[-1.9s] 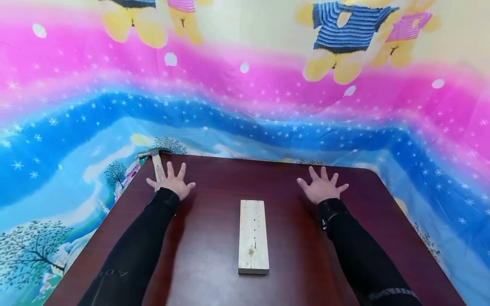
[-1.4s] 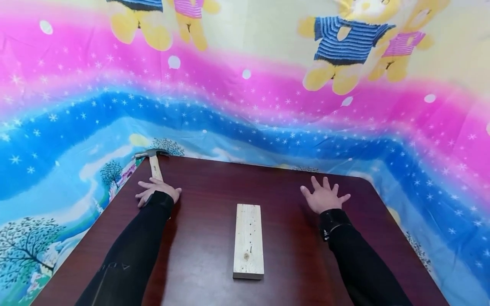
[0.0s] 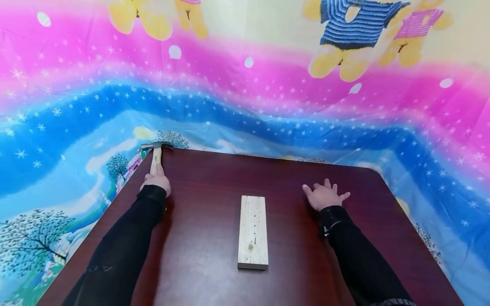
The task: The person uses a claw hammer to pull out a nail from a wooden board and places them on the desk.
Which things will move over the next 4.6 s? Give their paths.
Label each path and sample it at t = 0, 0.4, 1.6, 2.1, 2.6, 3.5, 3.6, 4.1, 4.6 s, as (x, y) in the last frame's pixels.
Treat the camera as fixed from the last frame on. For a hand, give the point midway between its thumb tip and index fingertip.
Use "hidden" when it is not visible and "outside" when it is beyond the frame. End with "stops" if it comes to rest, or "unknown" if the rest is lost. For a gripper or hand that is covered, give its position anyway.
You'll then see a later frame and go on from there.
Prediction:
claw hammer with wooden handle: (156, 164) (157, 166) (168, 127) (184, 112) (208, 110) (258, 147) (263, 150) (266, 161) (274, 166)
left hand: (162, 177) (156, 183) (165, 154) (179, 143) (192, 140) (226, 155) (231, 157) (239, 163) (245, 166)
right hand: (310, 185) (312, 186) (318, 168) (329, 133) (328, 128) (305, 133) (292, 138) (269, 154) (268, 157)

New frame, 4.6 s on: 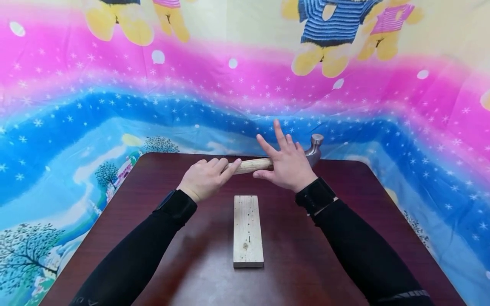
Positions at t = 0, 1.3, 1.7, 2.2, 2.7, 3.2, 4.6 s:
claw hammer with wooden handle: (262, 164) (271, 174) (275, 161) (284, 148) (276, 153) (255, 175) (262, 187)
left hand: (233, 165) (236, 168) (236, 178) (242, 220) (245, 224) (245, 222) (244, 221)
right hand: (255, 155) (272, 183) (277, 170) (290, 163) (282, 170) (262, 194) (258, 208)

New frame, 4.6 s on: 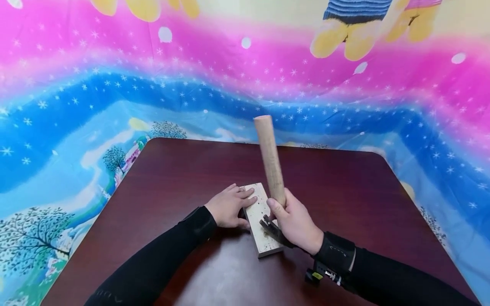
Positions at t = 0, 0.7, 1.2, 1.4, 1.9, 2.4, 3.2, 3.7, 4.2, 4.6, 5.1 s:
claw hammer with wooden handle: (275, 180) (293, 189) (293, 194) (291, 196) (290, 197) (294, 198) (297, 198) (299, 198) (296, 199) (296, 201) (328, 226)
right hand: (270, 202) (280, 208) (281, 200) (280, 178) (277, 138) (285, 159) (291, 160) (296, 160) (288, 162) (292, 165) (349, 204)

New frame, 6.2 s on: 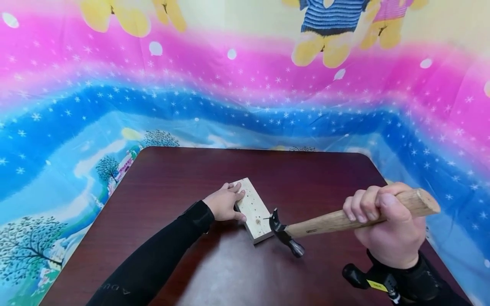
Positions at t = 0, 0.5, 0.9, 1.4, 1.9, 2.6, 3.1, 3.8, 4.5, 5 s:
claw hammer with wooden handle: (339, 220) (351, 198) (334, 191) (320, 186) (314, 189) (304, 193) (311, 182) (303, 181) (297, 185) (284, 184)
small metal nail: (267, 218) (258, 208) (238, 203) (230, 200) (227, 206) (236, 200) (195, 222) (155, 244) (153, 249) (152, 251)
left hand: (246, 205) (245, 206) (236, 173) (249, 193) (247, 208) (239, 205) (183, 214) (152, 246) (154, 250) (154, 251)
right hand: (383, 204) (425, 175) (415, 160) (386, 161) (377, 160) (342, 158) (335, 143) (319, 143) (311, 146) (293, 145)

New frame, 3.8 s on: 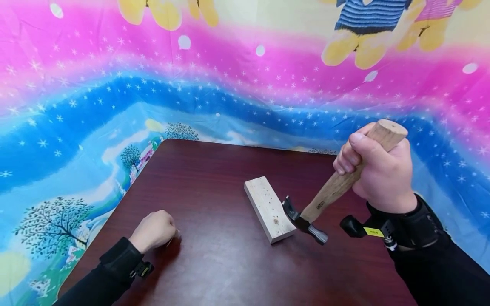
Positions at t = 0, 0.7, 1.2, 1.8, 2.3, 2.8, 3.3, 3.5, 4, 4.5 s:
claw hammer with wooden handle: (337, 185) (330, 189) (316, 187) (298, 188) (290, 192) (288, 192) (283, 195) (278, 194) (247, 201) (232, 213)
left hand: (172, 237) (173, 241) (173, 242) (209, 183) (261, 186) (284, 204) (280, 213) (276, 211) (247, 208) (233, 217)
right hand: (358, 147) (348, 150) (328, 147) (303, 149) (288, 152) (290, 149) (282, 151) (272, 147) (298, 105) (316, 105)

